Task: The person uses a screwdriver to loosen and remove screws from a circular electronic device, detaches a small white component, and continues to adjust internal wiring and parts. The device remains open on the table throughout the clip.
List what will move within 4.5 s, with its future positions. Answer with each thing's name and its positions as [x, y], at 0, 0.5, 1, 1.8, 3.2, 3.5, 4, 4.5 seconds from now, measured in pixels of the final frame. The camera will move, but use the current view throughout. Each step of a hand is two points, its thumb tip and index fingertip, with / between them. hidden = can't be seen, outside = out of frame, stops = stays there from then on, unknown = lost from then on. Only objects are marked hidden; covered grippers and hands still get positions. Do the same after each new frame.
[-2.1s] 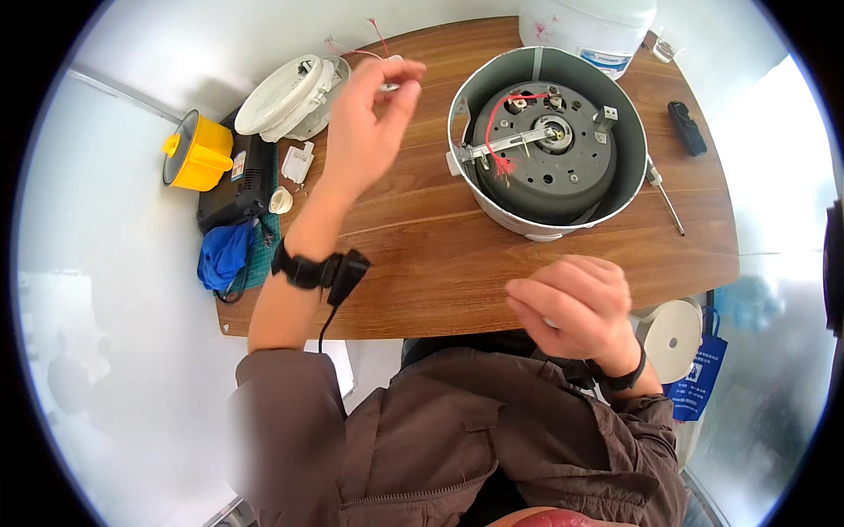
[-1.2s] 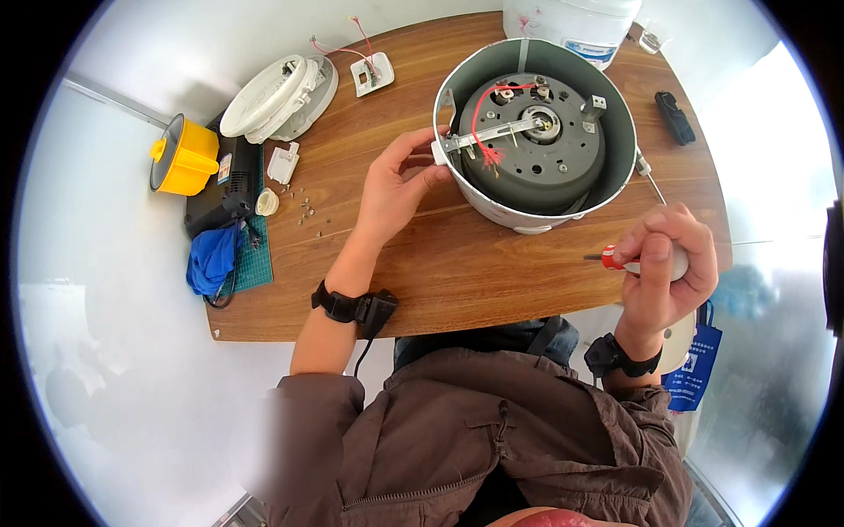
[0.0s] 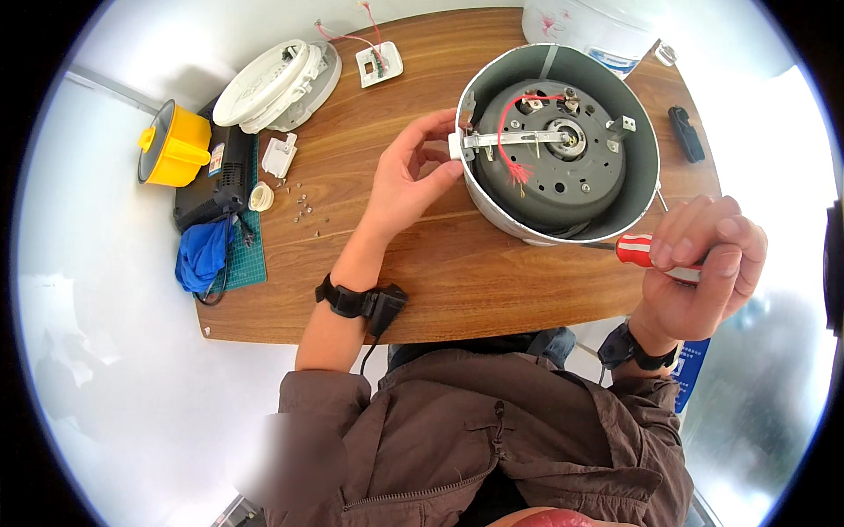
open rice cooker body: [558, 144] [554, 141] [550, 142] [553, 144] [538, 149] [536, 149] [537, 147] [543, 156]
stars-and-stripes screwdriver: [644, 252] [623, 257] [607, 262] [599, 270] hidden hidden hidden hidden
red wire with frayed end: [500, 128] [506, 127] [508, 128] [504, 127] [514, 127] [514, 128] [514, 130] [544, 134]
left hand: [458, 159]/[457, 116] [449, 114]/[472, 118] [459, 117]/[478, 125] [471, 134]/[473, 147] [487, 130]/[486, 121] [482, 133]/[482, 119] [491, 138]/[484, 124] [509, 142]/[492, 127]
right hand: [738, 262]/[716, 215] [714, 260]/[690, 220] [689, 249]/[665, 226] [652, 252]/[639, 234] [552, 144]/[541, 138] [550, 142]/[540, 138] [553, 145]/[541, 140] [562, 145]/[547, 138]

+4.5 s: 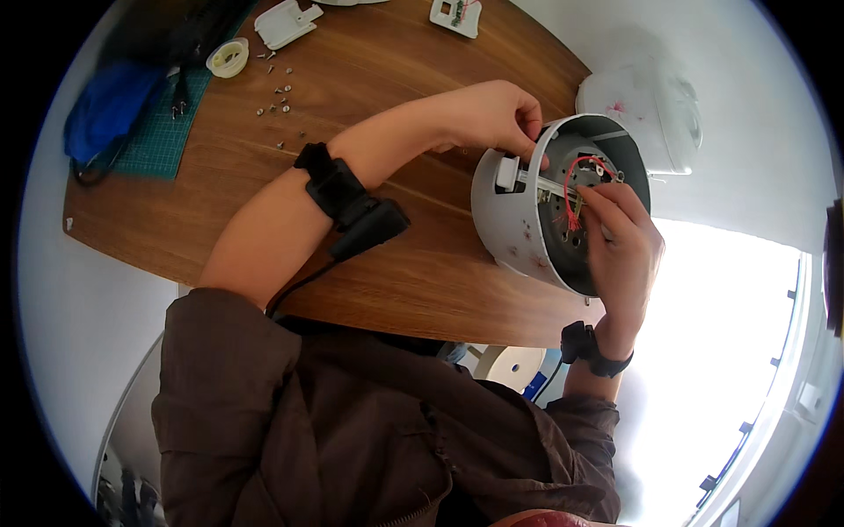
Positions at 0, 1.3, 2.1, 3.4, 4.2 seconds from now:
open rice cooker body: [563, 200] [562, 202] [585, 198] [577, 198] [578, 197]
stars-and-stripes screwdriver: hidden [615, 231] [615, 227] [690, 259] [685, 238]
red wire with frayed end: [567, 182] [583, 189] [582, 173] [552, 150] [548, 155]
left hand: [540, 170]/[527, 147] [520, 128]/[519, 136] [553, 151]/[535, 153] [535, 155]/[553, 97] [552, 166]/[533, 91]
right hand: [590, 205]/[586, 193] [604, 210]/[602, 196] [605, 210]/[607, 196] [749, 292]/[748, 278] [734, 263]/[734, 253]

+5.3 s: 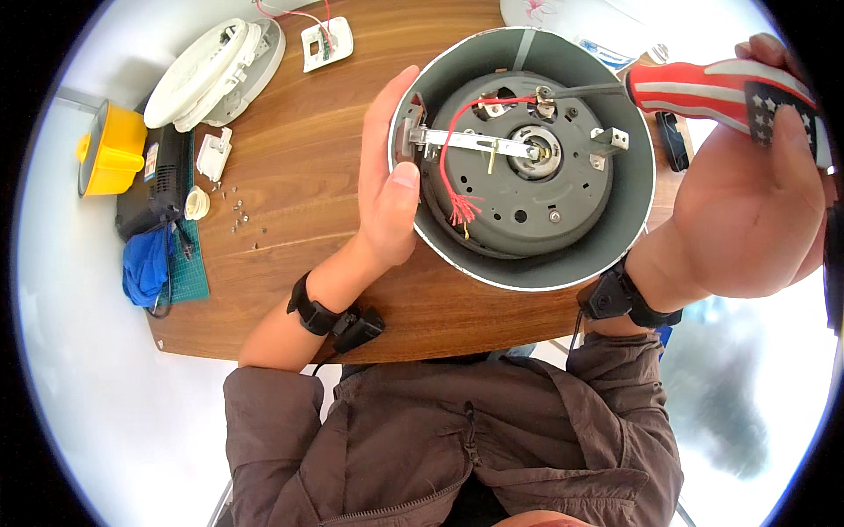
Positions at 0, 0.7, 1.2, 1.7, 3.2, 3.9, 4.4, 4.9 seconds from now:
open rice cooker body: [522, 158] [522, 158] [526, 157] [525, 159] [539, 155] stops
stars-and-stripes screwdriver: [692, 91] [697, 92] [698, 90] [681, 56] [641, 15] [644, 25] [649, 18] [660, 26]
red wire with frayed end: [446, 141] [450, 144] [451, 142] [451, 143] [486, 129] [505, 140] stops
left hand: [410, 166]/[411, 70] [411, 171]/[414, 68] [417, 164]/[412, 69] [411, 172]/[415, 68] [442, 159]/[434, 74] stops

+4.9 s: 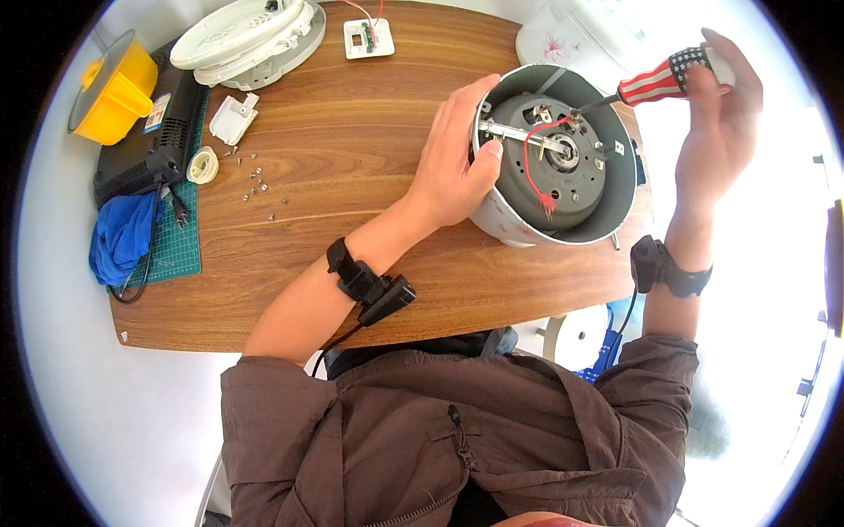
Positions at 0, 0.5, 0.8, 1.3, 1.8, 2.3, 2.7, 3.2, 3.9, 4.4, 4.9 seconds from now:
right hand: [700, 72]/[713, 41] [717, 67]/[710, 27] [696, 62]/[716, 29] [711, 75]/[705, 29] [699, 80]/[715, 49] [696, 59]/[705, 32] [691, 33]/[721, 14] [685, 58]/[714, 19] [666, 53]/[679, 19] [686, 70]/[699, 38] [683, 72]/[706, 36]

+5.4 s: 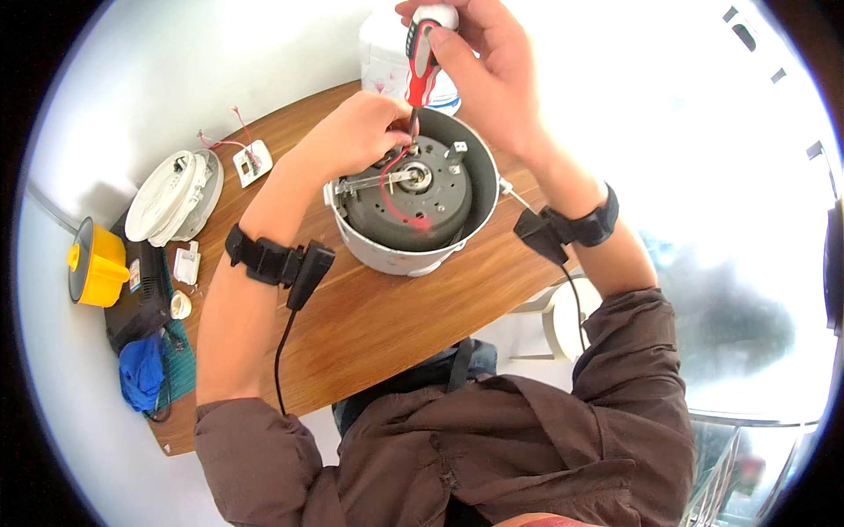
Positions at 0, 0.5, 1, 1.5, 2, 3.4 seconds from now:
stars-and-stripes screwdriver: [422, 74] [424, 80] [405, 86] [409, 73] [480, 46] [540, 67]
red wire with frayed end: [382, 182] [381, 184] [386, 186] [391, 173] [386, 185] [292, 184]
left hand: [407, 140]/[407, 137] [405, 142]/[406, 134] [403, 137]/[401, 133] [401, 121]/[397, 117] [400, 131]/[399, 123] [284, 146]/[283, 144]
right hand: [421, 39]/[420, 7] [432, 48]/outside [417, 46]/outside [425, 25]/outside outside [606, 56]/[611, 36]

